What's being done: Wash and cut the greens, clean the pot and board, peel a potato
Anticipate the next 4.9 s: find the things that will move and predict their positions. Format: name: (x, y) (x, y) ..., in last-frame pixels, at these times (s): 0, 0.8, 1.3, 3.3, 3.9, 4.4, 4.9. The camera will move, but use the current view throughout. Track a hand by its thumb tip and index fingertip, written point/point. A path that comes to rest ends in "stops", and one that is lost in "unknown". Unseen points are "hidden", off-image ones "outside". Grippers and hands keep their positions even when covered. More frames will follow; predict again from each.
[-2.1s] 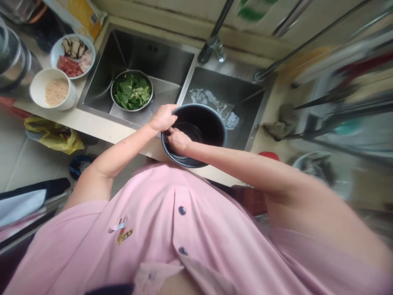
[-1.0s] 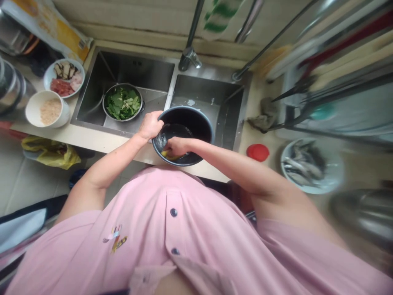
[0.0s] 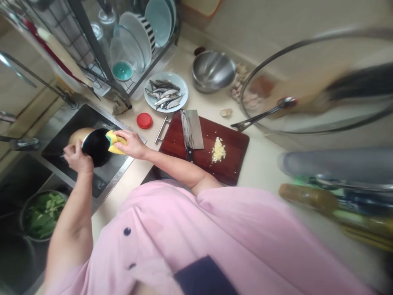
gold pot with black interior: (93, 146) (105, 146) (111, 147) (74, 203) (78, 204) (72, 194) (59, 181)
yellow and green sponge: (115, 142) (126, 139) (124, 137) (115, 153) (107, 151) (92, 148) (90, 160)
right hand: (115, 144)/(111, 138) (123, 140)/(123, 133) (123, 138)/(121, 131) (103, 153)/(111, 154) (91, 144)/(103, 148) (89, 157)/(83, 145) (77, 181)/(81, 180)

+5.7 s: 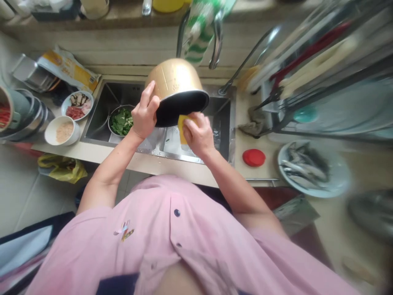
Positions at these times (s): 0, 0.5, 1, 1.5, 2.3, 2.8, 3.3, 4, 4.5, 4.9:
gold pot with black interior: (176, 92) (157, 96) (163, 115) (168, 130) outside outside outside stops
yellow and green sponge: (184, 129) (189, 150) (178, 148) (181, 172) outside outside outside outside stops
cleaver with black handle: (295, 215) (295, 215) (295, 215) (295, 215) (295, 215) (295, 215) (295, 215) (295, 213) (295, 220) (344, 286)
pile of small silver fish: (305, 166) (305, 166) (305, 166) (305, 166) (305, 166) (305, 166) (305, 166) (305, 166) (305, 166) (357, 160)
left hand: (157, 103)/(159, 105) (136, 113)/(133, 104) (139, 117)/(136, 112) (125, 110)/(140, 109) (201, 143)/(197, 145) (239, 173)/(225, 168) (254, 198)/(233, 183) (219, 194)/(209, 183) (282, 192)/(321, 171) (299, 178)/(351, 162)
right hand: (186, 125)/(181, 123) (182, 136)/(186, 146) (171, 131)/(171, 133) (179, 155)/(179, 156) outside outside unknown

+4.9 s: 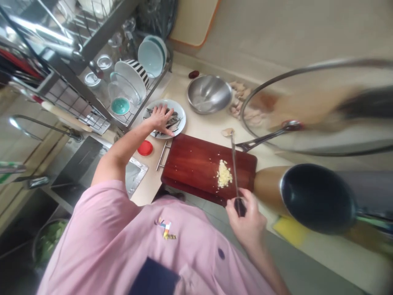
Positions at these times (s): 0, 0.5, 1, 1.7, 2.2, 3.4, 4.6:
cleaver with black handle: (235, 170) (239, 181) (249, 189) (247, 214) (243, 205) (221, 169) (182, 129)
portion of minced garlic: hidden hidden hidden hidden (231, 181) (230, 158) (164, 102)
left hand: (173, 138)/(172, 108) (170, 142)/(174, 112) (169, 141)/(176, 117) (210, 186)/(218, 175) (214, 180)/(220, 172) (202, 151)/(199, 139) (181, 119)/(181, 109)
right hand: (228, 200)/(236, 190) (231, 210)/(238, 202) (238, 217)/(244, 209) (243, 238)/(244, 248) (243, 229)/(243, 233) (236, 195)/(236, 195) (182, 130)/(187, 130)

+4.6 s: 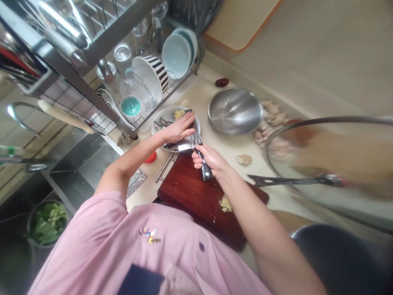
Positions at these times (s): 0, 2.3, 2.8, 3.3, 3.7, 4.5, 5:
cleaver with black handle: (192, 143) hidden hidden (129, 240) (158, 247) (230, 278) (236, 259)
plate of sliced meat and mushrooms: outside outside outside outside (3, 251) (180, 204) (191, 179)
portion of minced garlic: (179, 114) hidden hidden hidden (173, 107) stops
left hand: (194, 132)/(197, 119) (4, 284)/outside unknown

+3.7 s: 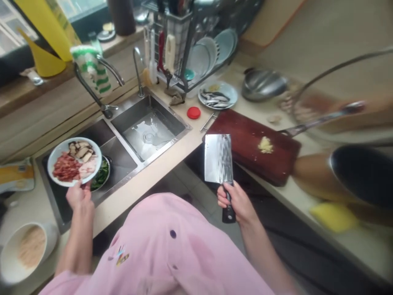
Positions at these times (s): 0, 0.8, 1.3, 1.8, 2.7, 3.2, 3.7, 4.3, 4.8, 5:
cleaver with black handle: (219, 161) (287, 200) (291, 181) (288, 172) (279, 161) (289, 133) (278, 146) (271, 144) (285, 145) (296, 153)
plate of sliced meat and mushrooms: (74, 161) (237, 130) (242, 118) stops
portion of minced garlic: (265, 145) (265, 145) (265, 145) (275, 144) (277, 147) (284, 115) (272, 129) (259, 132) (263, 130) (265, 129)
left hand: (85, 180)/(77, 178) (218, 143)/(215, 139) (224, 128)/(222, 125) (273, 143)/(285, 144) (261, 146)/(270, 147) (261, 115)/(264, 117) (249, 130)/(254, 133) (258, 134)/(258, 132) (257, 131)/(253, 134) (258, 124)/(253, 130)
right hand: (222, 182)/(226, 189) (298, 229)/(293, 238) (294, 201)/(287, 211) (283, 186)/(280, 197) (274, 174)/(269, 183) (289, 150)/(283, 161) (282, 161)/(279, 174) (269, 156)/(272, 168) (281, 161)/(284, 173) (292, 171)/(292, 182)

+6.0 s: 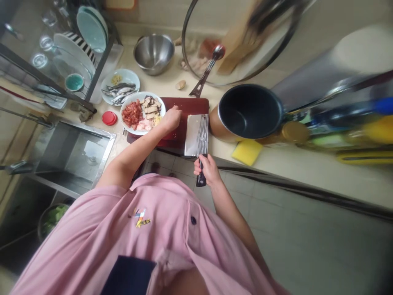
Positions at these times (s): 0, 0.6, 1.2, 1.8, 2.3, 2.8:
cleaver with black handle: (197, 138) (184, 134) (174, 125) (195, 142) (189, 144) (180, 129)
left hand: (175, 118)/(180, 120) (176, 113)/(177, 113) (163, 111)/(164, 113) (181, 113)/(182, 117) (181, 123)/(182, 123) (146, 114)/(149, 118)
right hand: (198, 153)/(203, 158) (187, 154)/(194, 158) (176, 144)/(187, 147) (197, 160)/(205, 165) (191, 160)/(198, 164) (185, 150)/(194, 153)

